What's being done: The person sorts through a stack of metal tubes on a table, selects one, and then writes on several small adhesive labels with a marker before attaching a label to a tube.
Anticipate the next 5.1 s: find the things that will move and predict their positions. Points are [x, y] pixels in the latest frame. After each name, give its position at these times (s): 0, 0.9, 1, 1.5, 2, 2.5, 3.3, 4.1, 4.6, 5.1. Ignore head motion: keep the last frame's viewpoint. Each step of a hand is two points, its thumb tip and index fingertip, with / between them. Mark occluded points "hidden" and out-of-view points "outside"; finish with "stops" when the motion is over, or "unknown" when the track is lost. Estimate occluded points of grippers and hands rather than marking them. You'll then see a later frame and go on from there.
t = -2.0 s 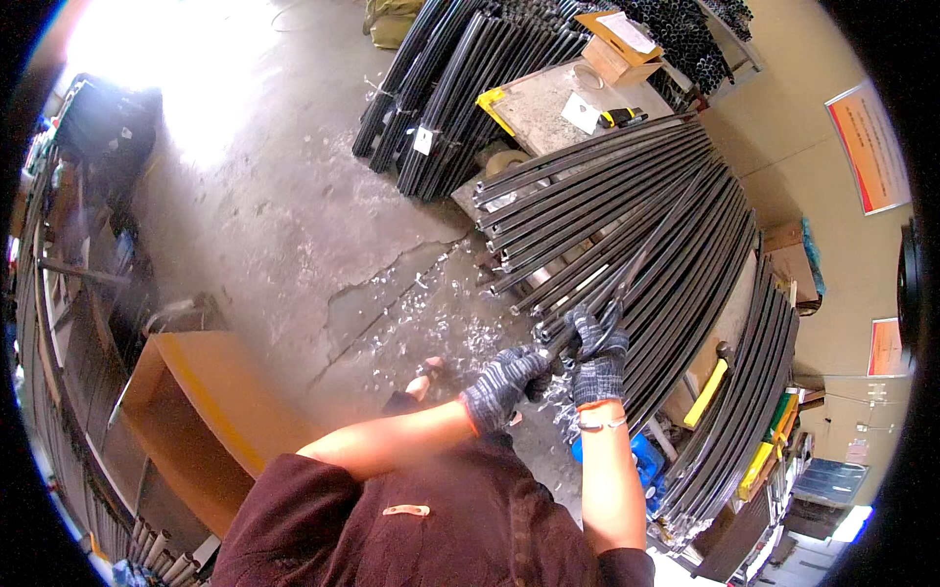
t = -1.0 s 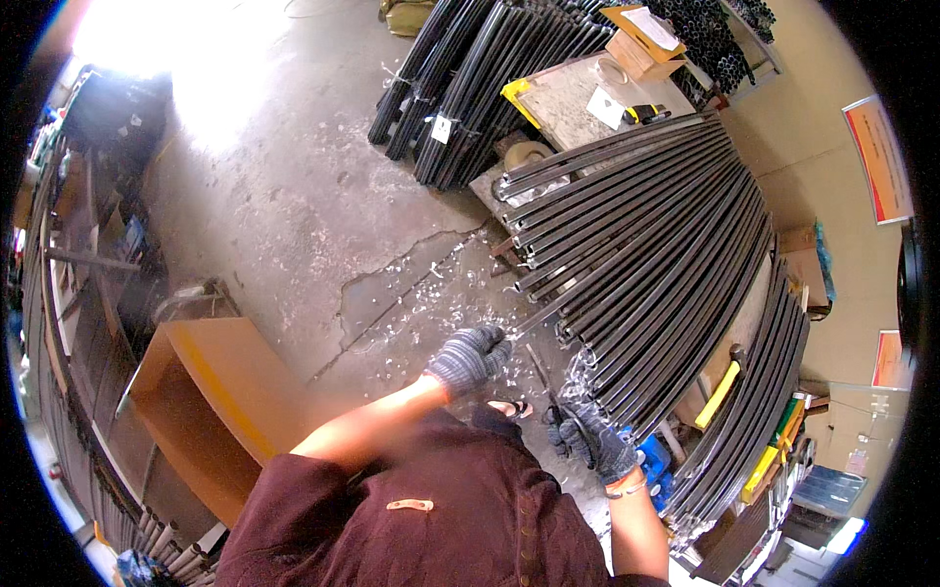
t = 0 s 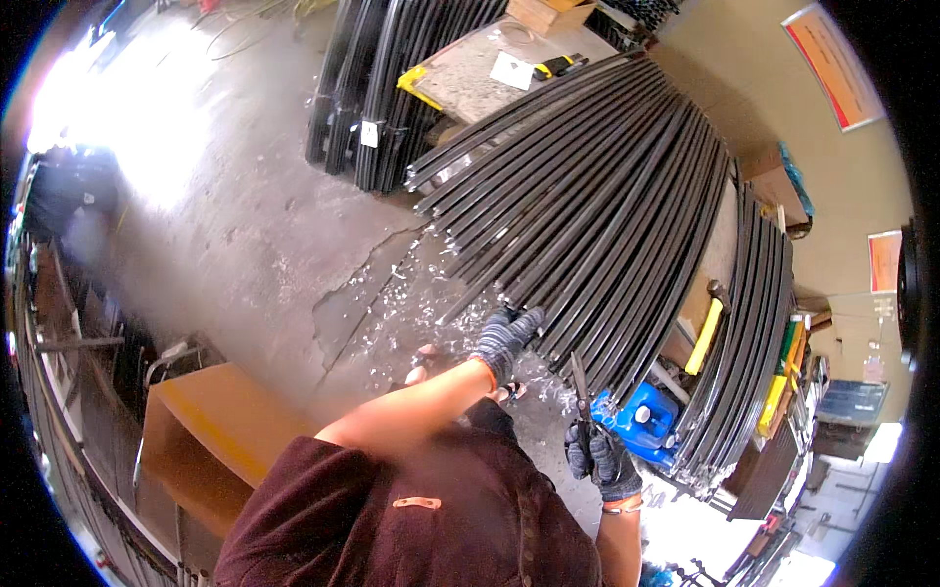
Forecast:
black scissors: [585, 408] [547, 402] [546, 392] [544, 378] [556, 407] [571, 420] [598, 400] [576, 414] [583, 416] [584, 433]
left hand: [543, 310]/[539, 305] [510, 361]/[508, 342] [506, 379]/[511, 345] [515, 363]/[509, 355] [514, 400]/[519, 381] [519, 362]/[532, 361] [538, 355]/[543, 352] [520, 405]/[527, 401] [521, 357]/[532, 358] [532, 352]/[529, 349]
right hand: [599, 441]/[573, 438] [553, 428]/[543, 399] [555, 415]/[543, 391] [549, 385]/[530, 382] [577, 432]/[555, 419] [585, 439]/[573, 423] [617, 411]/[597, 408] [585, 418]/[565, 403] [598, 410]/[586, 419] [602, 440]/[595, 454]

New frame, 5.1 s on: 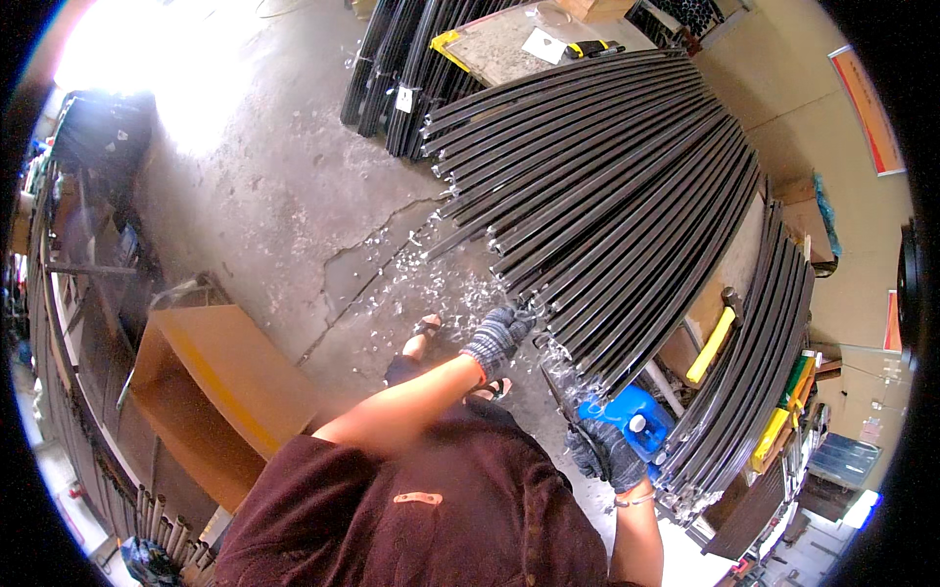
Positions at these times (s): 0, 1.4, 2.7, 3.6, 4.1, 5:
black scissors: [568, 415] [548, 397] [551, 407] [570, 409] [637, 350] [615, 282]
left hand: [530, 324]/[527, 321] [524, 340]/[524, 314] [524, 350]/[524, 340] [526, 344]/[525, 315] [544, 344]/[539, 335] [498, 248]/[500, 245]
right hand: [587, 427]/[577, 441] [541, 417]/[544, 408] [559, 432]/[552, 413] [589, 420]/[569, 434] [626, 370]/[618, 365] [566, 295]/[577, 306]

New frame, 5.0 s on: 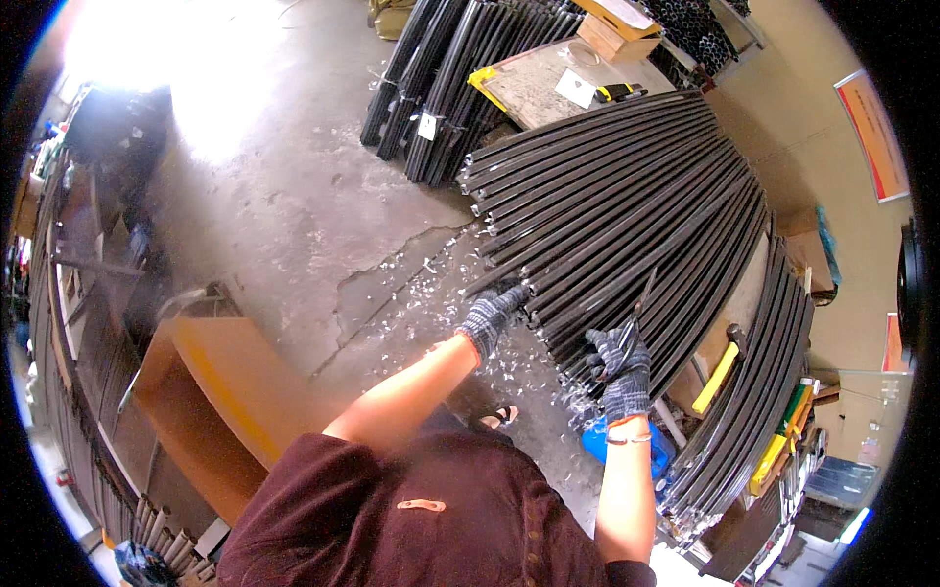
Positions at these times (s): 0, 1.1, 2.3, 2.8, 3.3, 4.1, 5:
black scissors: [634, 323] [538, 372] [588, 467] [597, 431] [582, 426] [611, 441] [588, 412]
left hand: [528, 287]/[529, 283] [499, 315]/[494, 308] [547, 401]/[550, 402] [543, 408]/[540, 403] [549, 404]/[541, 393] [567, 368]/[556, 363] [549, 391]/[540, 380]
right hand: [589, 333]/[598, 344] [541, 389]/[533, 386] [601, 476]/[581, 474] [602, 432]/[594, 432] [584, 443]/[582, 434] [634, 445]/[614, 451] [585, 437]/[580, 415]

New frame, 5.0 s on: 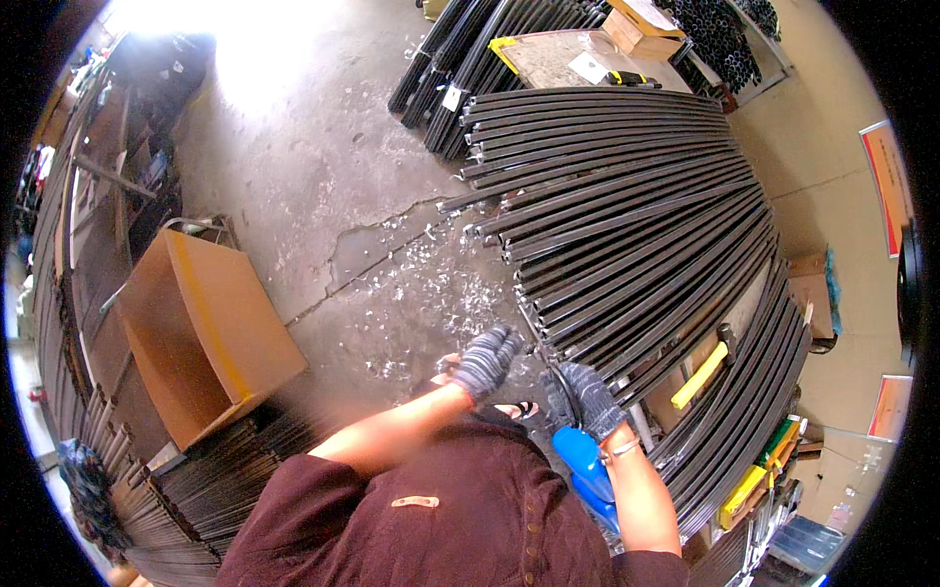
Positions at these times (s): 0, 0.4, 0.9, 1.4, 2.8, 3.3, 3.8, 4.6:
black scissors: [552, 367] [554, 414] [534, 404] [573, 430] [553, 408] [605, 462] [582, 435] [586, 424]
left hand: [515, 341]/[509, 331] [518, 370]/[516, 360] [517, 382]/[515, 364] [539, 365]/[538, 362] [512, 373]/[515, 360] [568, 375]/[570, 376] [551, 390]/[554, 393] [545, 374]/[546, 366]
right hand: [546, 395]/[544, 369] [563, 419]/[546, 409] [535, 423]/[539, 412] [587, 431]/[578, 414] [561, 420]/[551, 413] [610, 471]/[595, 469] [580, 432]/[569, 427] [589, 431]/[583, 413]

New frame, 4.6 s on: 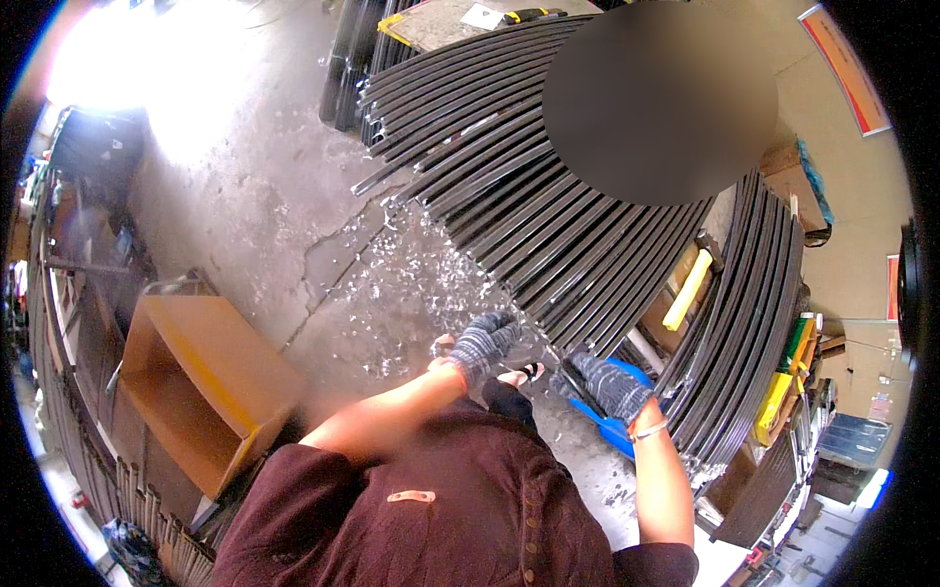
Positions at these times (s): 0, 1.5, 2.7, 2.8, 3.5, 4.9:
black scissors: [573, 373] [580, 408] [616, 425] [615, 426] [591, 412] [641, 337]
left hand: [519, 330]/[521, 322] [540, 342]/[540, 339] [575, 379]/[572, 384] [571, 381]/[569, 384] [554, 402]/[558, 395] [576, 401]/[570, 400]
right hand: [577, 379]/[568, 361] [591, 427]/[581, 418] [632, 430]/[613, 435] [629, 430]/[611, 435] [597, 410]/[584, 420] [608, 339]/[610, 335]

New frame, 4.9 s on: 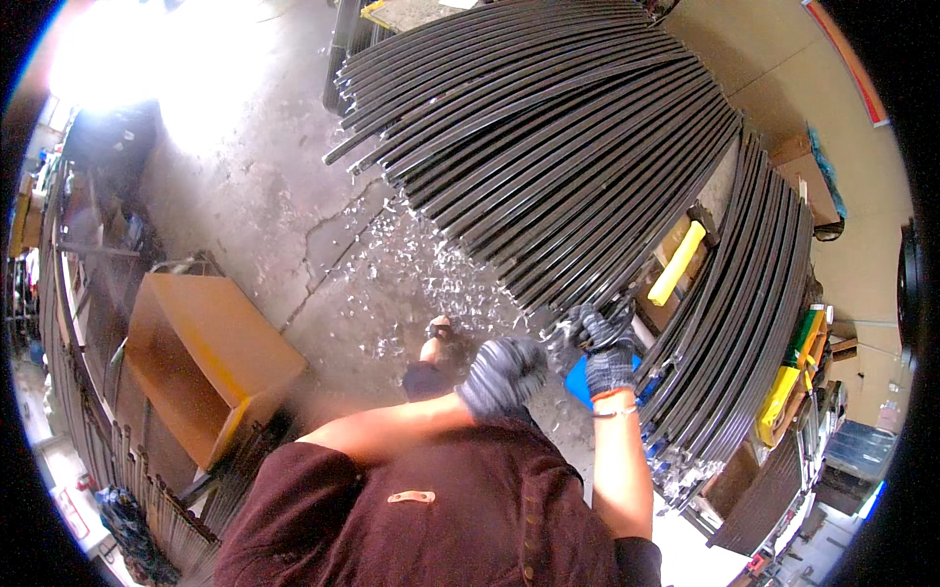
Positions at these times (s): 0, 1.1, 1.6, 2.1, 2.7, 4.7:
black scissors: [620, 308] [615, 310] [614, 334] [573, 415] [564, 381] [590, 259]
left hand: [542, 372]/[536, 370] [534, 363]/[536, 351] [547, 356]/[552, 366] [531, 357]/[533, 354] [524, 330]/[519, 323] [482, 330]/[483, 324]
right hand: [584, 308]/[587, 305] [576, 315]/[586, 306] [604, 327]/[608, 344] [585, 423]/[569, 419] [578, 394]/[559, 390] [543, 279]/[548, 275]

